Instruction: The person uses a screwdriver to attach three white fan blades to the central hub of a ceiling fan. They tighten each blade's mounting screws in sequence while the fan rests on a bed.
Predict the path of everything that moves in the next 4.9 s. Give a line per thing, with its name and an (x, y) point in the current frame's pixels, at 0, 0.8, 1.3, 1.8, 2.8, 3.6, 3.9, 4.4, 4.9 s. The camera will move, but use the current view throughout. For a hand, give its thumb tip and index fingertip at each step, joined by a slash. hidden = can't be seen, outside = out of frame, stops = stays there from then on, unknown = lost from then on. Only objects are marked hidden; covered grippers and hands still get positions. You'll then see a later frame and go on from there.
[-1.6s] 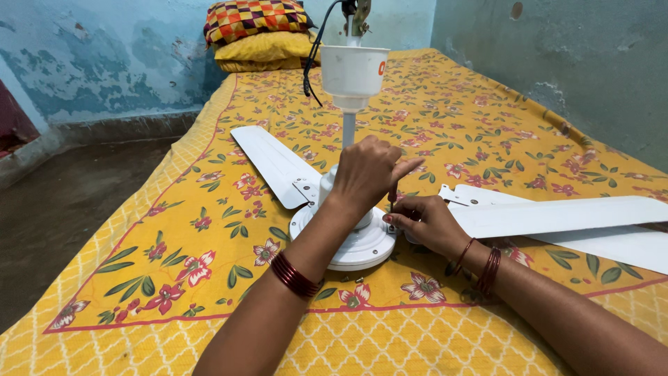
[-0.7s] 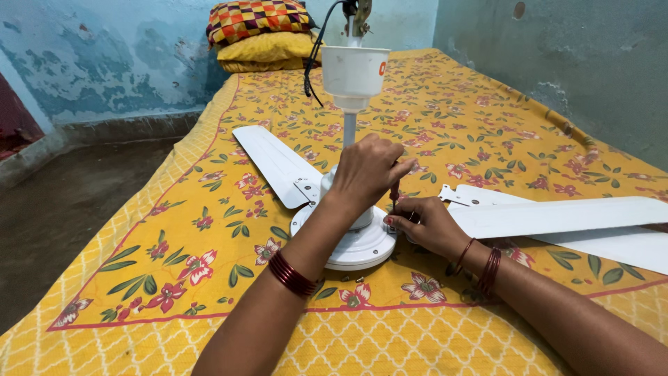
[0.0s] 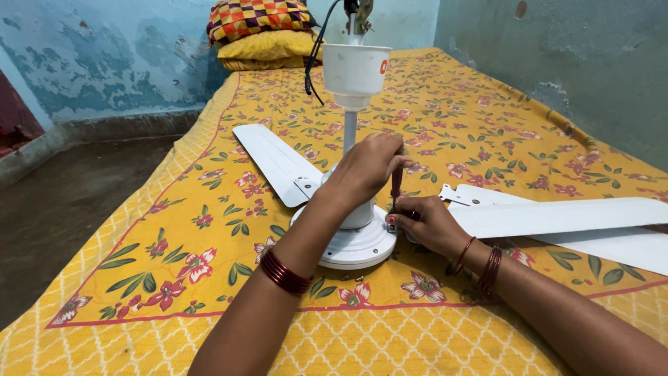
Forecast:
left hand: (410, 158)/(396, 157) (424, 159)/(405, 158) (411, 163)/(394, 157) (417, 166)/(393, 163) (404, 166)/(379, 166) (415, 167)/(387, 173) (406, 159)/(395, 158) (407, 162)/(389, 161) (418, 165)/(388, 173)

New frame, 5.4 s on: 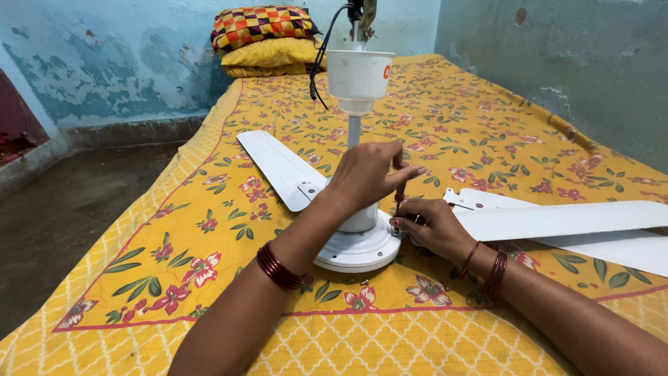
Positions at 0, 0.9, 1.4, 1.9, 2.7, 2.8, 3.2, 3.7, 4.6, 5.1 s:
left hand: (421, 169)/(396, 168) (420, 167)/(390, 184) (413, 170)/(407, 165) (424, 170)/(393, 184) (419, 168)/(387, 175) (423, 170)/(389, 177) (418, 171)/(416, 168) (429, 172)/(403, 180) (284, 129)/(273, 147) (325, 194)/(321, 195)

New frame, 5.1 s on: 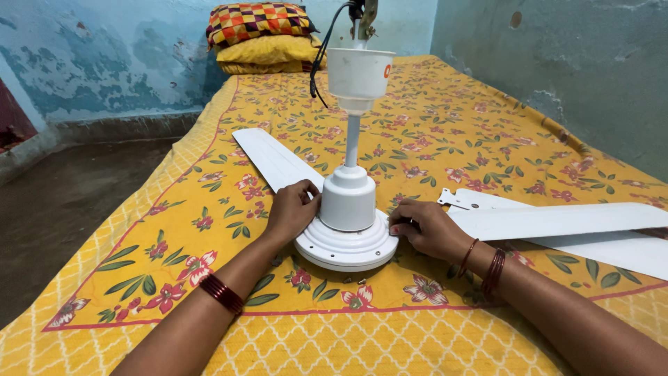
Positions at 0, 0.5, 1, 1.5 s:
left hand: (321, 195)/(316, 197) (319, 216)/(313, 212) (323, 233)/(321, 226) (322, 234)/(323, 227)

